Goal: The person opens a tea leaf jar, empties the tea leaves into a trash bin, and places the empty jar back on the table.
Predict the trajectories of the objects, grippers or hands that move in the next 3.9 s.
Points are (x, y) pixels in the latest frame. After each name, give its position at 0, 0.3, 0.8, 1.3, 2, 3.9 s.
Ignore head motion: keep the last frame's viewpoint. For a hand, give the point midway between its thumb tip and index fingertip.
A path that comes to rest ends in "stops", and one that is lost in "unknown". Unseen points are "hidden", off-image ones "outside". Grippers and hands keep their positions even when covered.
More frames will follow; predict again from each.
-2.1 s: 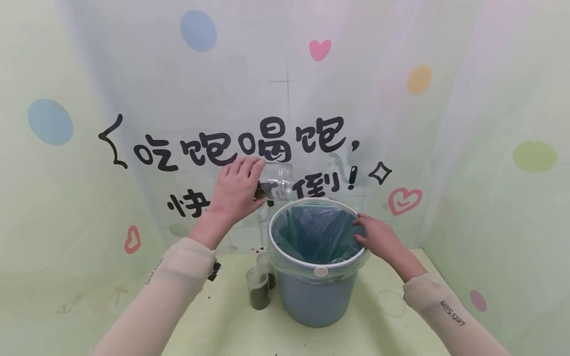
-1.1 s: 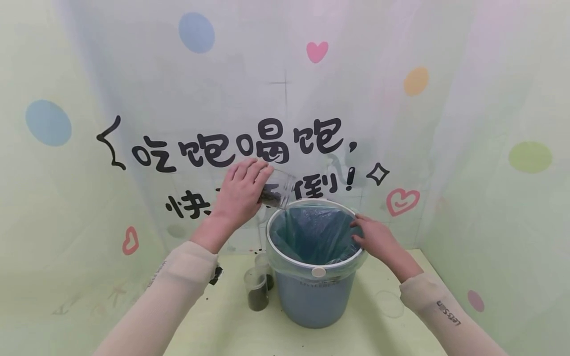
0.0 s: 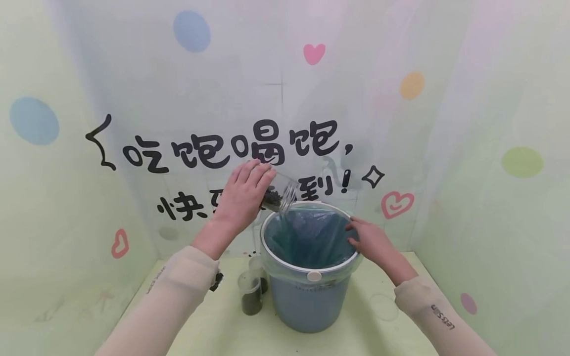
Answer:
wide clear plastic jar: (274, 190) (276, 189) (280, 188) (286, 190) (285, 184) (283, 210)
left hand: (257, 181) (259, 180) (263, 181) (266, 181) (263, 173) (266, 195)

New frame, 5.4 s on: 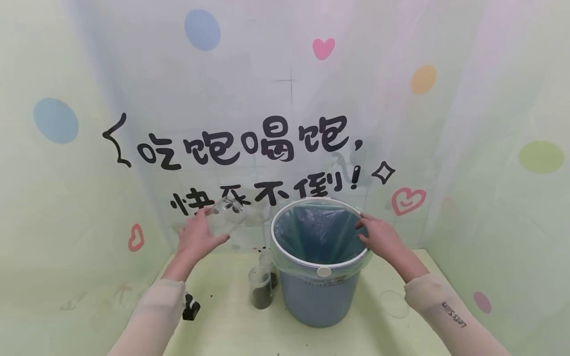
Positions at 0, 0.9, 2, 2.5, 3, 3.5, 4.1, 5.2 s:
wide clear plastic jar: (225, 217) (199, 249) (204, 277) stops
left hand: (211, 221) (189, 255) (194, 279) (194, 283) (189, 275) (188, 260) (203, 251) (232, 264)

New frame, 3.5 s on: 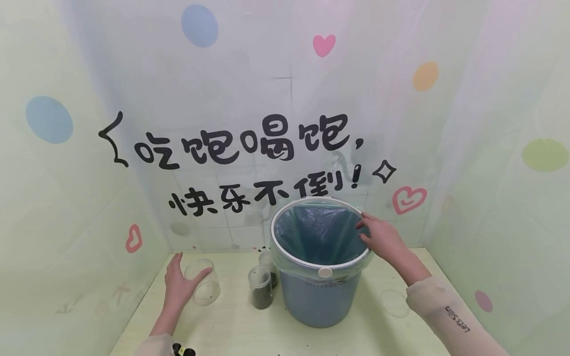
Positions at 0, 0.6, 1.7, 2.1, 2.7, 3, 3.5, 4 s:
left hand: (187, 261) (202, 251) (232, 264) (235, 273) (238, 282) (240, 284) (244, 284) (249, 288)

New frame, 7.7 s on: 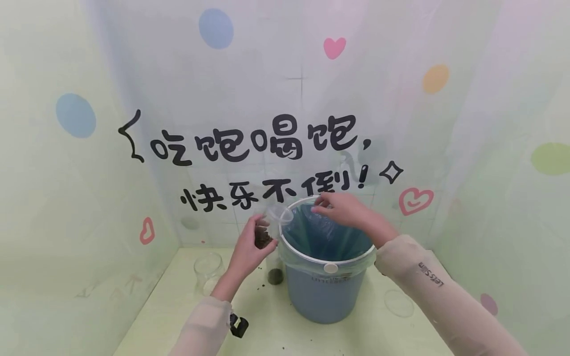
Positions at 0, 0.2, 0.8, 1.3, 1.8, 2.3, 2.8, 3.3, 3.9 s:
clear round jar lid: (281, 217) (282, 215) (287, 214) (292, 216) (291, 215) (293, 215) (294, 215) (296, 217) (297, 219)
left hand: (263, 228) (265, 225) (270, 223) (273, 225) stops
right hand: (306, 208) (296, 203) (279, 205) (278, 211) (278, 212) (276, 213) (276, 198) (280, 208) (283, 204)

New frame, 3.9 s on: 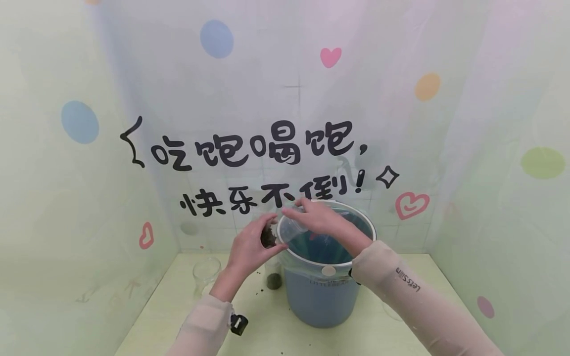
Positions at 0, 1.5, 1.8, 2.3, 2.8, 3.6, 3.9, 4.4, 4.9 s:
clear round jar lid: (296, 222) (298, 222) (299, 222) (298, 221) (299, 221) (299, 220) (300, 221) (301, 219) (308, 217)
right hand: (282, 207) (284, 213) (284, 213) (282, 209) (284, 213) (282, 209) (283, 215) (285, 216) (291, 216)

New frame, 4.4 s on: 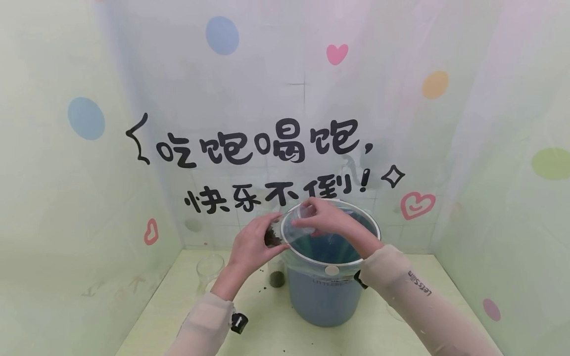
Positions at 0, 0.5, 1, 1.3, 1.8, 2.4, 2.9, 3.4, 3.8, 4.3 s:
clear round jar lid: (305, 218) (312, 216) (319, 216) (324, 215) (330, 214) (344, 213) (356, 214) (365, 215) (372, 216) (382, 218)
right hand: (289, 214) (295, 215) (302, 215) (306, 214) (315, 213) (326, 213) (338, 212) (347, 213) (356, 214) (365, 215)

